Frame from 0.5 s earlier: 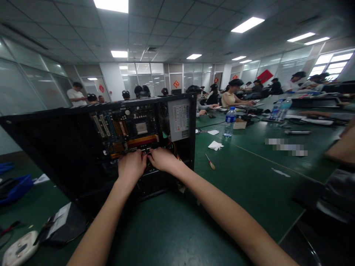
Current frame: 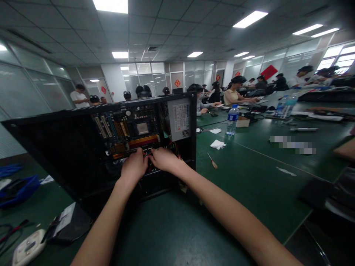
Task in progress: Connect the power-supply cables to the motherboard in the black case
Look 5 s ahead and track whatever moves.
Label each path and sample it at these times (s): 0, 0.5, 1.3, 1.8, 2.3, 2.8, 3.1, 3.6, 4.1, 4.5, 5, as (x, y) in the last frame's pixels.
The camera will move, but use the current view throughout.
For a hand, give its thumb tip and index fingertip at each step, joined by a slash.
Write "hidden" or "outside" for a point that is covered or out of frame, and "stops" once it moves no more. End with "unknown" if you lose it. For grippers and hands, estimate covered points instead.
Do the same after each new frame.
left hand: (146, 156)/(143, 157) (146, 156)/(145, 156) (146, 156)/(146, 156) (146, 156)/(146, 155) (146, 156)/(146, 156) (146, 156)/(146, 156) (146, 156)/(145, 152) (148, 157)/(142, 162) (145, 161)/(146, 163) stops
right hand: (150, 157)/(153, 156) (150, 156)/(152, 155) (150, 159)/(151, 161) (150, 159)/(151, 161) (149, 159)/(151, 161) (150, 160)/(151, 161) (150, 159)/(153, 160) (209, 101)/(198, 98) (143, 161)/(143, 163) (151, 162)/(151, 166) (150, 162)/(151, 164)

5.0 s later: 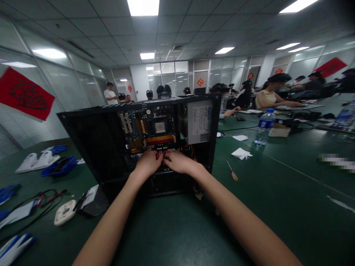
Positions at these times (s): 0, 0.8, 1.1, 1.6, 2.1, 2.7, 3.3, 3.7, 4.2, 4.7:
right hand: (164, 160)/(164, 162) (163, 162)/(162, 162) (163, 163)/(160, 162) (162, 163)/(158, 162) (162, 163)/(159, 162) (162, 163)/(159, 162) (165, 157)/(166, 156) (165, 164)/(169, 165) (179, 174)/(180, 175) (162, 147)/(167, 156)

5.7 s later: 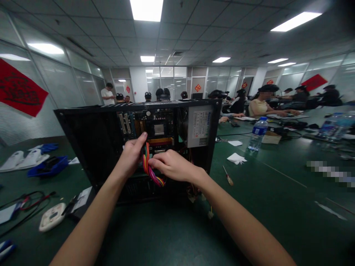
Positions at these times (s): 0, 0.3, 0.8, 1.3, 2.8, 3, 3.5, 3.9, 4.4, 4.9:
multicolored power cable bundle with black connector: (150, 168) (158, 171) (160, 169) (162, 164) (167, 158) (170, 159) (170, 158) (162, 160) (161, 164) (160, 161)
left hand: (150, 134)/(146, 151) (158, 140)/(151, 155) (162, 150)/(152, 163) (156, 149)/(154, 156) (164, 142)/(162, 146) (167, 141)/(166, 147) (170, 146)/(172, 142) (160, 145)/(162, 153) (158, 159)/(156, 167) (157, 155)/(155, 161)
right hand: (147, 162)/(155, 172) (144, 164)/(153, 170) (146, 158)/(148, 167) (155, 143)/(158, 155) (164, 141)/(172, 148) (165, 140)/(169, 145) (165, 138)/(166, 143) (162, 145)/(161, 141) (163, 156)/(167, 162) (163, 154)/(167, 162)

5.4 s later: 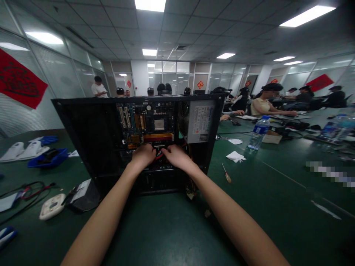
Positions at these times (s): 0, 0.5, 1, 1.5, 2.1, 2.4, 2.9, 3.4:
left hand: (155, 150)/(153, 155) (156, 148)/(154, 151) (157, 151)/(156, 158) (155, 151)/(155, 157) (158, 148)/(156, 151) (164, 153)/(162, 162) (158, 154)/(155, 158) (159, 154)/(155, 159)
right hand: (162, 149)/(165, 157) (163, 148)/(165, 156) (164, 148)/(164, 156) (162, 150)/(163, 157) (165, 146)/(165, 154) (167, 143)/(165, 150) (169, 153)/(167, 153) (167, 153)/(166, 153)

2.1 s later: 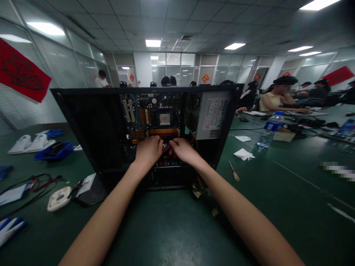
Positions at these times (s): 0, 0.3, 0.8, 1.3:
left hand: (163, 143)/(160, 146) (170, 149)/(167, 158) (163, 150)/(160, 154) (164, 150)/(160, 155)
right hand: (170, 142)/(170, 150) (172, 139)/(170, 146) (175, 149)/(172, 149) (173, 149)/(171, 149)

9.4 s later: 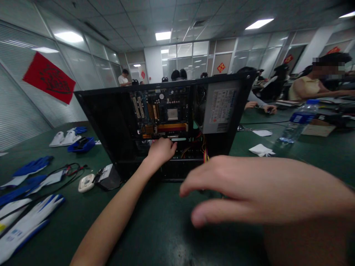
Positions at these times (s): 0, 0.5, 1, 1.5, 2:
multicolored power cable bundle with black connector: (184, 153) (177, 150) (179, 154) (168, 141) (161, 152)
left hand: (176, 143)/(171, 150) (174, 143)/(171, 149) (174, 144)/(172, 149) (152, 124)/(161, 126) (154, 112)/(158, 135)

